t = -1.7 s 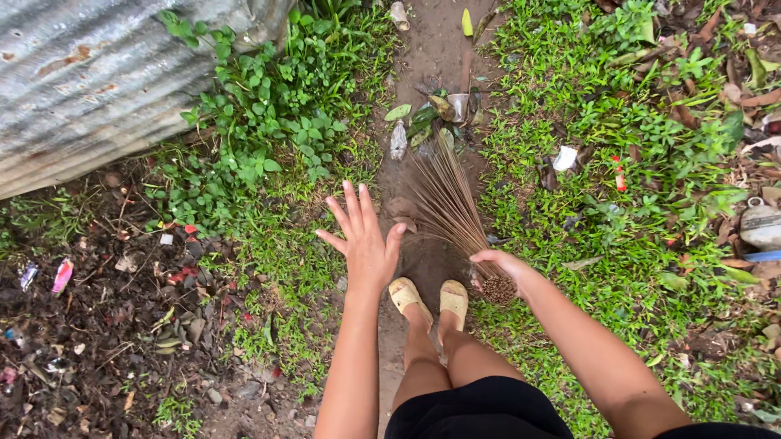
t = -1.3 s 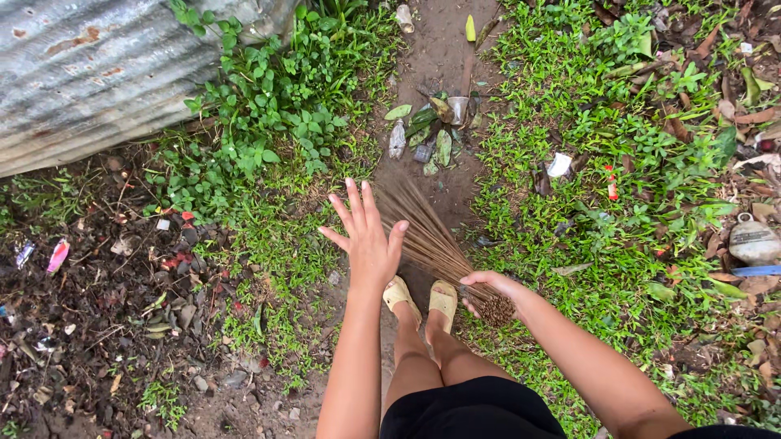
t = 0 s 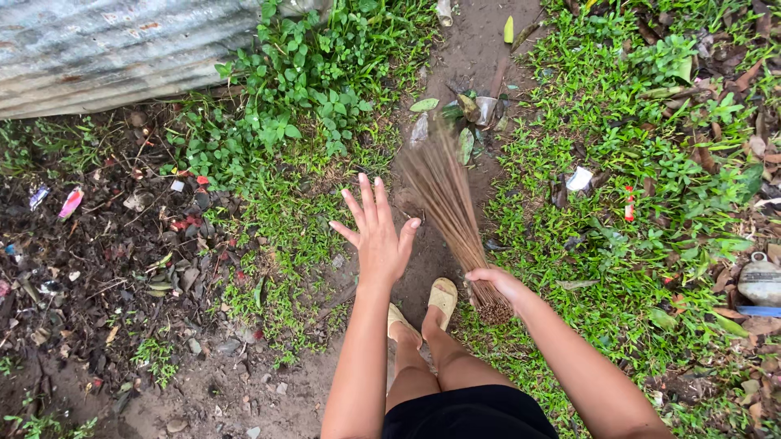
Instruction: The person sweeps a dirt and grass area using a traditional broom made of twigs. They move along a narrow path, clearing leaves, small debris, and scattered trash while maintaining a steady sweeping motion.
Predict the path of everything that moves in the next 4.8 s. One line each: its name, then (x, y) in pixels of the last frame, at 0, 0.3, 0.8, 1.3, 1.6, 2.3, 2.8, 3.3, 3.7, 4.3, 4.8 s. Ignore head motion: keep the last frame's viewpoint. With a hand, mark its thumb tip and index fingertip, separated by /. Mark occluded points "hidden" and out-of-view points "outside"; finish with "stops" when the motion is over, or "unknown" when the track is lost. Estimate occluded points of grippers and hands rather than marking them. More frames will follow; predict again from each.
twig broom: (458, 226) (439, 263) (466, 213) (438, 236) (441, 233) (468, 191) (488, 154) (518, 88) (521, 68) (471, 141) (535, 37)
clear plastic cup: (486, 110) (486, 110) (486, 110) (486, 110) (486, 110) (486, 110) (486, 110) (509, 40) outside outside outside
crushed clear plastic bottle: (419, 129) (419, 129) (419, 129) (419, 129) (419, 129) (419, 129) (419, 129) (419, 129) (419, 129) (419, 129) (460, 53)
left hand: (420, 218)/(376, 181) (426, 215)/(381, 176) (413, 220)/(367, 182) (416, 214)/(372, 177) (420, 214)/(376, 176) (434, 188)/(392, 148) (446, 109)/(408, 66) (443, 78)/(408, 33) (446, 66)/(413, 18) (453, 56)/(422, 10) (463, 30)/outside
right hand: (469, 274)/(469, 280) (460, 280)/(460, 293) (485, 237)/(483, 246) (461, 263)/(458, 274) (461, 245)/(459, 257) (488, 242)/(487, 250) (511, 166)/(507, 179) (526, 120)/(521, 136) (519, 127)/(515, 142) (484, 153)/(479, 165) (524, 99)/(521, 109)

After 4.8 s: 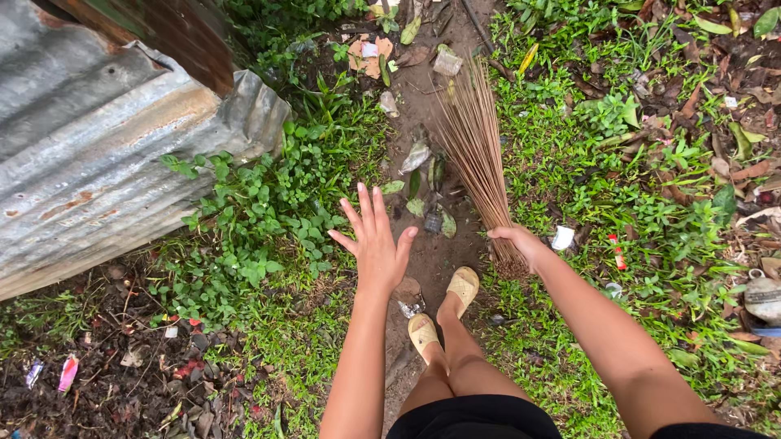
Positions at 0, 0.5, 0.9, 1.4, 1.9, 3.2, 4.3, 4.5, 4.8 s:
twig broom: (484, 171) (468, 252) (492, 186) (497, 162) (467, 235) (443, 233) (473, 148) (476, 138) (450, 197)
crushed clear plastic bottle: (415, 157) (422, 148) (422, 148) (422, 148) (422, 148) (422, 148) (424, 111) (420, 101) (415, 88)
small dark plastic wrapper: (433, 222) (436, 204) (438, 189) (442, 169) (456, 112) stops
mottled green leaf: hidden (438, 106) (463, 100) stops
left hand: (417, 226)/(374, 190) (431, 202)/(389, 166) (435, 197)/(393, 161) (448, 185)/(407, 148) (448, 177)/(404, 142) (447, 178)/(401, 143) (430, 177)/(384, 144) (433, 168)/(389, 136) (443, 155)/(397, 121)
right hand: (491, 233)/(490, 237) (495, 263)/(495, 273) (510, 211)/(507, 223) (510, 222)/(508, 222) (486, 250)/(484, 259) (449, 265)/(448, 277) (487, 182)/(487, 192) (487, 197)/(489, 192) (472, 221)/(471, 234)

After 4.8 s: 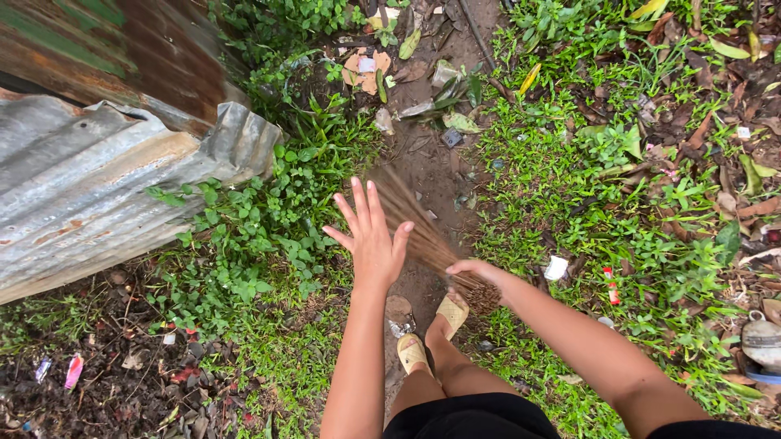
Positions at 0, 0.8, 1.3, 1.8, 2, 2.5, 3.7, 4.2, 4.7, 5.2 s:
twig broom: (430, 244) (465, 197) (484, 163) (465, 155) (448, 181) (463, 97) (475, 116) (495, 26) outside (441, 110)
left hand: (413, 220)/(367, 183) (404, 186)/(360, 151) unknown
right hand: (450, 271)/(450, 282) (492, 238)/(494, 250) (499, 178)/(500, 190) (481, 193)/(485, 206) (470, 192)/(470, 207) (473, 116)/(472, 129) (502, 123)/(503, 136) (513, 50)/(512, 66) (514, 22)/(513, 43) (461, 109)/(463, 130)

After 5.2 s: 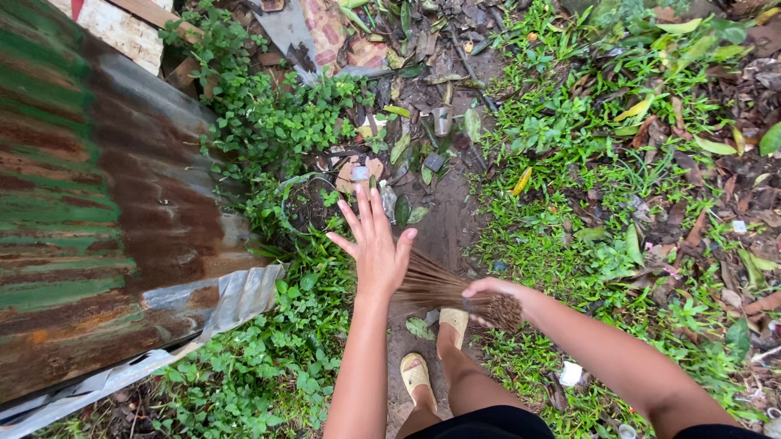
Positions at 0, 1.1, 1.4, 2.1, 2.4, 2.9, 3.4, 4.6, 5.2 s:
twig broom: (445, 289) (465, 208) (492, 157) (453, 190) (442, 201) (472, 115) (405, 188) (444, 140) (487, 60)
crushed clear plastic bottle: (388, 200) (388, 200) (388, 200) (388, 200) (388, 200) (422, 72) (420, 40) (420, 40) hidden
left hand: (416, 225)/(371, 191) (430, 209)/(383, 173) (431, 207)/(383, 172) (398, 175)/(372, 145) (382, 133)/(350, 104) (365, 113)/(337, 85) (361, 95)/(330, 70) (357, 58)/(327, 29) (370, 46)/(342, 10)
right hand: (466, 293)/(469, 306) (500, 222)/(497, 229) (515, 169)/(510, 180) (473, 235)/(470, 249) (460, 217)/(460, 224) (472, 169)/(472, 176) (424, 218)/(423, 230) (464, 155)/(462, 163) (491, 111)/(490, 122)

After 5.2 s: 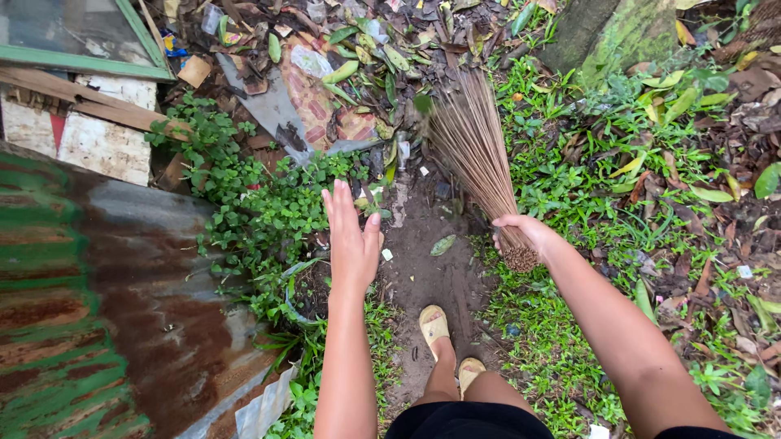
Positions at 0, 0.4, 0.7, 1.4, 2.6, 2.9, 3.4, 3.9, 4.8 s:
twig broom: (484, 171) (490, 233) (489, 272) (519, 175) (524, 134) (533, 162) (511, 85) (486, 180) (481, 100)
left hand: (375, 216)/(343, 184) (399, 212)/(368, 178) (418, 205)/(387, 171) (449, 164)/(415, 132) (459, 134)/(421, 107) (469, 124)/(429, 96) (455, 139)/(415, 112) (441, 105)/(404, 77) (404, 68)/(371, 44)
right hand: (496, 222)/(494, 230) (523, 275)/(521, 284) (509, 287)/(511, 300) (553, 240)/(548, 236) (554, 167)/(556, 180) (558, 174)/(559, 186) (536, 139)/(535, 148) (513, 186)/(515, 203) (516, 132)/(519, 146)

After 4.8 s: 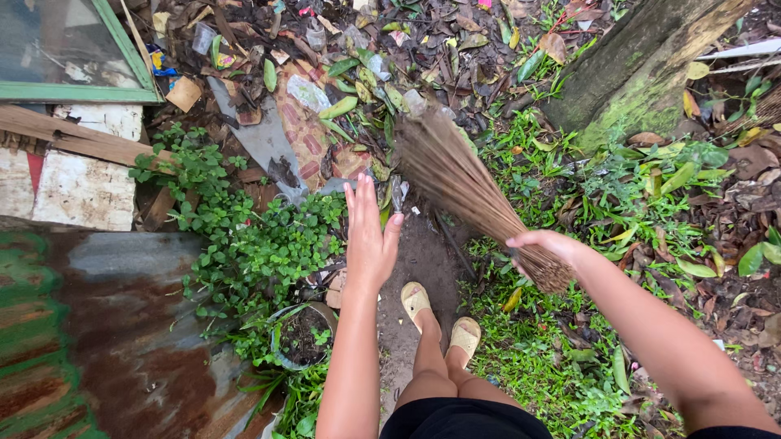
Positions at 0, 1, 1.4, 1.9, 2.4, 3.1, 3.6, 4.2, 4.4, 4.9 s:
twig broom: (478, 201) (451, 208) (434, 254) (405, 228) (454, 242) (405, 210) (444, 226) (414, 196) (408, 187) (483, 172)
left hand: (400, 212)/(367, 178) (400, 191)/(365, 157) (400, 186)/(366, 152) (400, 181)/(368, 147) (403, 179)/(373, 144) (406, 183)/(374, 149) (406, 180)/(375, 143) (417, 166)/(383, 131) (429, 151)/(394, 116) (430, 141)/(396, 104)
right hand: (510, 244)/(513, 253) (462, 257)/(465, 267) (421, 269)/(417, 277) (411, 286)/(412, 284) (439, 304)/(454, 282) (412, 267)/(415, 241) (425, 280)/(439, 263) (413, 239)/(414, 232) (423, 240)/(420, 219) (462, 238)/(476, 216)

